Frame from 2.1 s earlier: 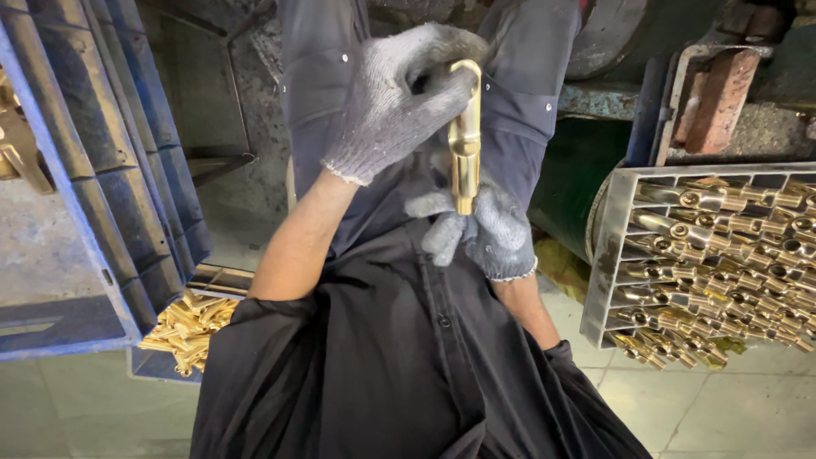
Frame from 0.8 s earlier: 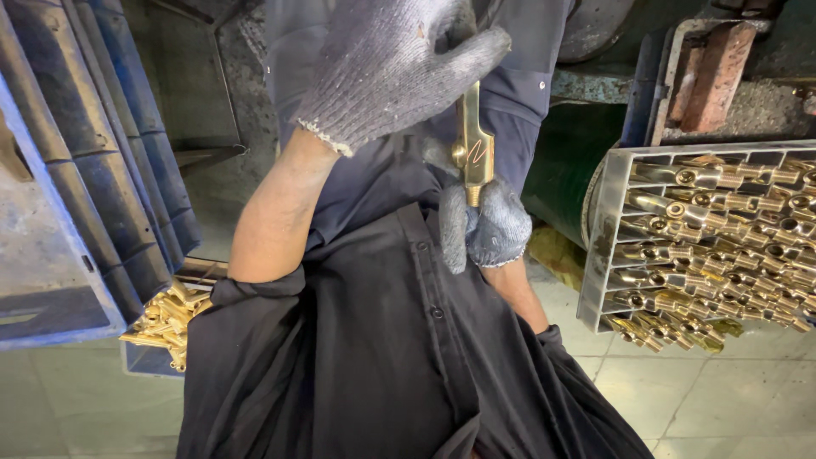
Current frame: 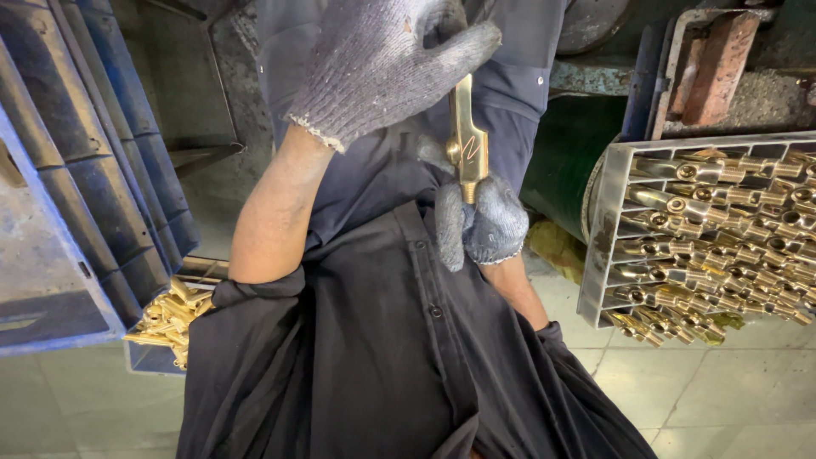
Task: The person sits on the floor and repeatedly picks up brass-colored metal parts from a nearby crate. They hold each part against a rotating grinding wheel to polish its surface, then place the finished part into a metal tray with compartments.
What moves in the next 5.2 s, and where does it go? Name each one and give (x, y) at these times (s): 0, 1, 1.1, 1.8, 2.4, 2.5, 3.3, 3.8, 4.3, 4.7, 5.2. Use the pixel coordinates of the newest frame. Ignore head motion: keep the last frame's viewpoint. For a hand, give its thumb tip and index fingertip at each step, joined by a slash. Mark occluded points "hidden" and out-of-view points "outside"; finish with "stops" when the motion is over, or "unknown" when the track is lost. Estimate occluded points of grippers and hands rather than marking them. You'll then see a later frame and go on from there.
polished brass faucet body: (465, 133) (523, 163) (522, 160) (501, 155) (567, 192) (564, 203) (699, 237) hidden hidden hidden hidden
left hand: (492, 42)/(452, 51) (471, 181)/(502, 165) (486, 194)/(519, 177) (454, 198)/(480, 184) (530, 223)/(536, 199) (531, 231)/(535, 213) (471, 82)/(464, 79) (476, 87)/(470, 81) (459, 72)/(453, 66) (481, 59)/(476, 55) (469, 52)/(464, 49)
right hand: (494, 185)/(452, 203) (595, 139)/(538, 111) (557, 115)/(556, 91) (572, 140)/(534, 101) (526, 211)/(515, 190) (544, 211)/(528, 192) (698, 225)/(690, 221) (711, 228)/(693, 226) (706, 236)/(692, 235) (704, 243)/(689, 239) (711, 251)/(694, 246)

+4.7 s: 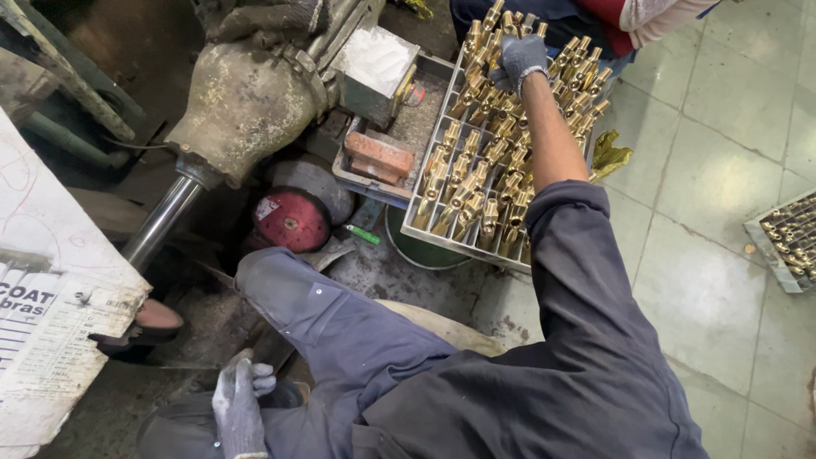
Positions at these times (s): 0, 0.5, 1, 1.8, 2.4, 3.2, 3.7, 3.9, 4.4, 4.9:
polished brass faucet body: hidden hidden hidden outside outside (419, 50) (286, 259) (277, 302) (287, 327) (263, 326)
left hand: (244, 362)/(250, 351) (245, 360)/(251, 349) (235, 336)/(242, 325) (244, 328)/(250, 318) (243, 331)/(250, 320) (260, 330)/(265, 320) (248, 317)/(256, 305) (236, 319)/(263, 308) (251, 332)/(268, 315) (232, 353)/(229, 340)
right hand: (509, 38)/(504, 53) (518, 34)/(510, 53) outside/(541, 1) outside/(555, 4) outside (421, 66)/(417, 86) (304, 273)/(317, 289) (299, 315)/(303, 316) (310, 343)/(306, 332) (294, 316)/(271, 308)

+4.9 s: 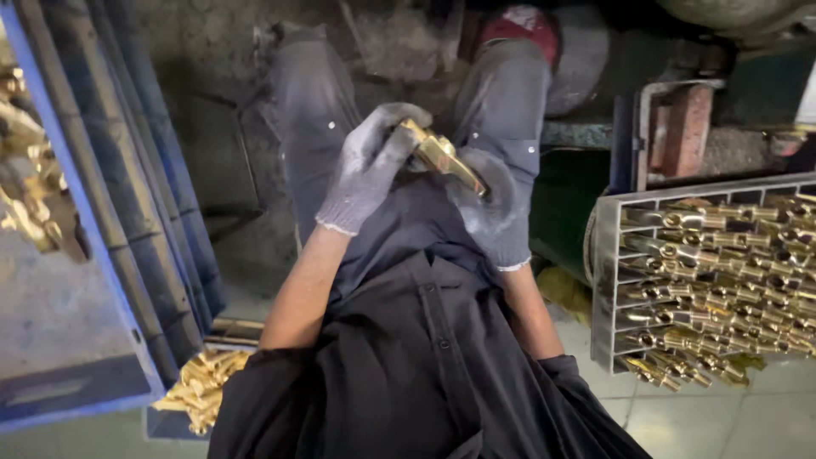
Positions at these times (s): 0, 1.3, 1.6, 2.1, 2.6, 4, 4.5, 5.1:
polished brass faucet body: (444, 157) (426, 151) (432, 152) (432, 150) (446, 152) (453, 152) (452, 149) (459, 138)
left hand: (411, 133)/(422, 121) (385, 118)/(400, 114) (391, 118)/(404, 116) (389, 107)/(407, 108) (435, 92)/(452, 99) (443, 90)/(460, 98) (440, 85)/(457, 95) (438, 81)/(456, 85)
right hand: (453, 184)/(464, 157) (455, 191)/(463, 163) (459, 191)/(467, 162) (447, 202)/(461, 170) (428, 221)/(452, 188) (433, 217)/(460, 182) (433, 214)/(456, 180) (444, 196)/(466, 158)

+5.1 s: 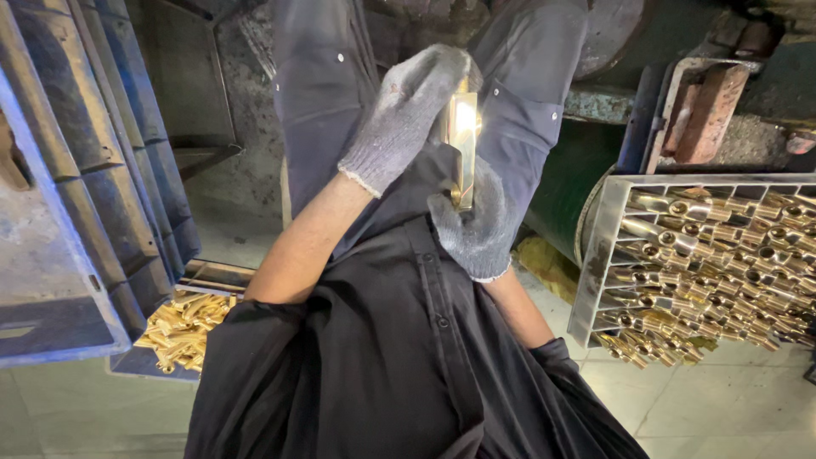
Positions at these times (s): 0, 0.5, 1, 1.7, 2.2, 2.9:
polished brass faucet body: (463, 138) (439, 65) (423, 3) outside outside outside
left hand: (455, 73)/(470, 78) outside/(424, 45) outside outside outside outside
right hand: (436, 195)/(464, 158) (433, 90)/(442, 73) (418, 8)/(434, 1) outside outside outside

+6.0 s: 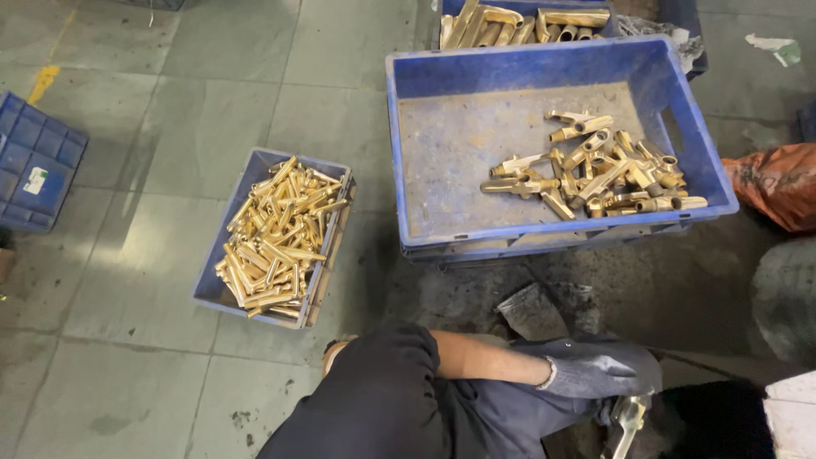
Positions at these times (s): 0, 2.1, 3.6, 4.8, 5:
polished brass faucet body: (627, 426) outside outside outside outside
left hand: (636, 390)/(647, 388) (761, 428)/(765, 443) (788, 452)/outside outside outside
right hand: (672, 412)/(692, 436) outside outside outside outside

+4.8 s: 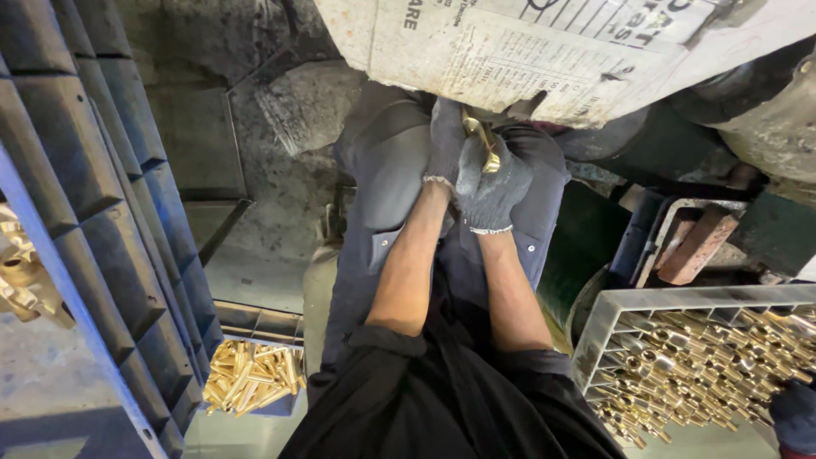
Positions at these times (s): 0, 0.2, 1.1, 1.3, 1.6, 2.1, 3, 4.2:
polished brass faucet body: (481, 140) (479, 137) (472, 268) (486, 289) (497, 296) (481, 241) (449, 153) (466, 236)
left hand: (452, 84)/(471, 77) (452, 84)/(468, 76) (433, 226)/(424, 190) (450, 253)/(449, 210) (478, 264)/(478, 217) (436, 176)/(446, 155) (395, 108)/(437, 106) (450, 189)/(451, 183)
right hand: (471, 133)/(477, 125) (471, 132)/(477, 122) (474, 301)/(480, 276) (479, 314)/(482, 284) (476, 320)/(488, 282) (480, 278)/(489, 258) (432, 168)/(447, 152) (448, 267)/(465, 233)

